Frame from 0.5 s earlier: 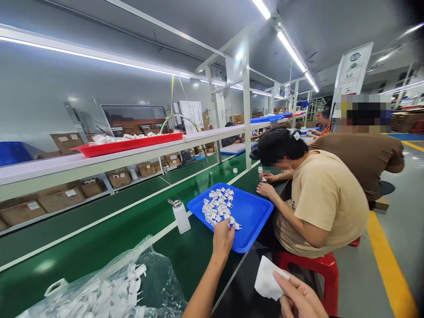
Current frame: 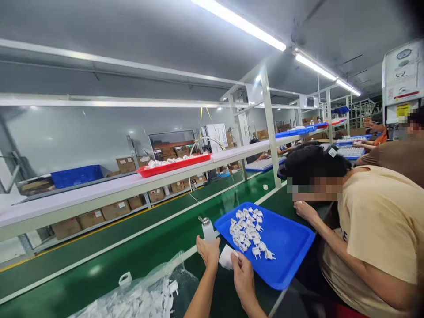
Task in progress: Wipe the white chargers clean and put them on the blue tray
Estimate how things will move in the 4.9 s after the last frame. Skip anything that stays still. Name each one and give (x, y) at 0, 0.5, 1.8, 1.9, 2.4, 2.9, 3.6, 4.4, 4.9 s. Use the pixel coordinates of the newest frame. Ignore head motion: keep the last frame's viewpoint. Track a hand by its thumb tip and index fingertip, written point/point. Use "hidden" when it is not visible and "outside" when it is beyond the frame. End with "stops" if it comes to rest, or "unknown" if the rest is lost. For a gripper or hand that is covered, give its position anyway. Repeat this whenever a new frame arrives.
white wiping cloth: (227, 257) (228, 263) (234, 267) (235, 268) (233, 267) (231, 265) (232, 264) (232, 263) (233, 268)
white solvent bottle with metal cap: (208, 231) hidden (221, 247) (221, 248) (221, 246) (219, 244) (217, 247) (209, 239) (210, 242)
right hand: (233, 253)/(231, 257) (232, 253)/(231, 258) (238, 257)/(237, 254) (238, 258)/(238, 254) (238, 258)/(237, 255) (236, 255)/(235, 252) (236, 255)/(235, 252) (237, 257)/(234, 253) (237, 262)/(235, 259)

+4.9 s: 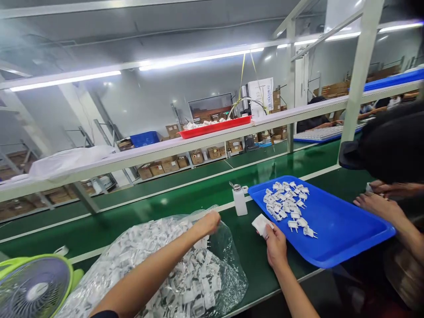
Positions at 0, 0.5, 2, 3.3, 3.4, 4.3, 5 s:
white wiping cloth: (261, 225) (261, 225) (260, 225) (269, 242) (268, 247) (257, 260) (291, 276)
white charger plug: hidden hidden (249, 256) (254, 261) (254, 260) (249, 264) (254, 262)
right hand: (266, 221)/(264, 219) (266, 222)/(265, 219) (264, 221)/(261, 221) (270, 240)/(268, 237) (270, 254)/(266, 244) (259, 270)/(251, 253) (296, 280)/(289, 271)

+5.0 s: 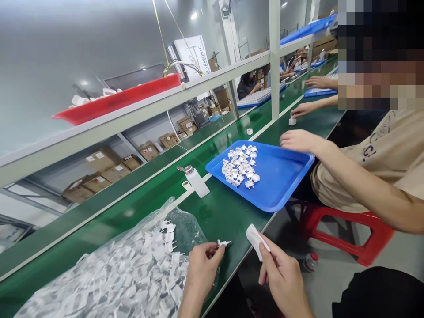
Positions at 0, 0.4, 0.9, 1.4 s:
white wiping cloth: (256, 240) (252, 245) (237, 248) (222, 237)
left hand: (224, 241)/(223, 253) (217, 232)/(217, 250) (219, 243)/(223, 235) (218, 247)/(224, 239)
right hand: (260, 244)/(254, 234) (257, 248)/(250, 239) (241, 255)/(235, 238) (228, 242)/(220, 231)

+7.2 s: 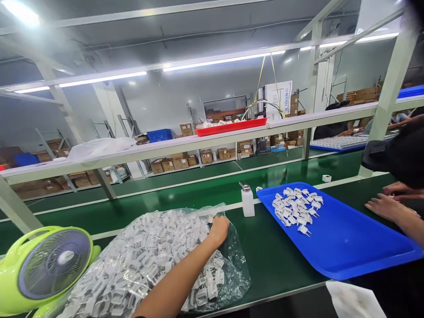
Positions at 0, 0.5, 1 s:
left hand: (231, 231)/(229, 223) (268, 269)/(284, 270) (257, 264)/(258, 250)

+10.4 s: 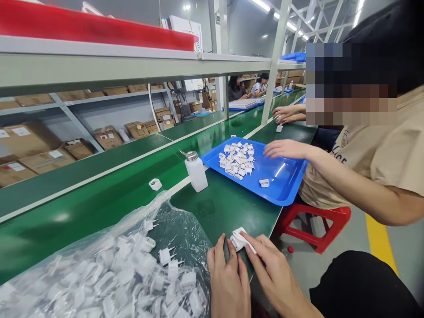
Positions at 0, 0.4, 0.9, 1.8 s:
white wiping cloth: (241, 238) (237, 242) (245, 245) (269, 231)
left hand: (234, 256)/(235, 241) (233, 256)/(238, 241) (235, 261)/(240, 240) (233, 249)/(228, 232)
right hand: (250, 248)/(237, 233) (248, 256)/(232, 236) (254, 262)/(237, 240) (275, 228)/(260, 221)

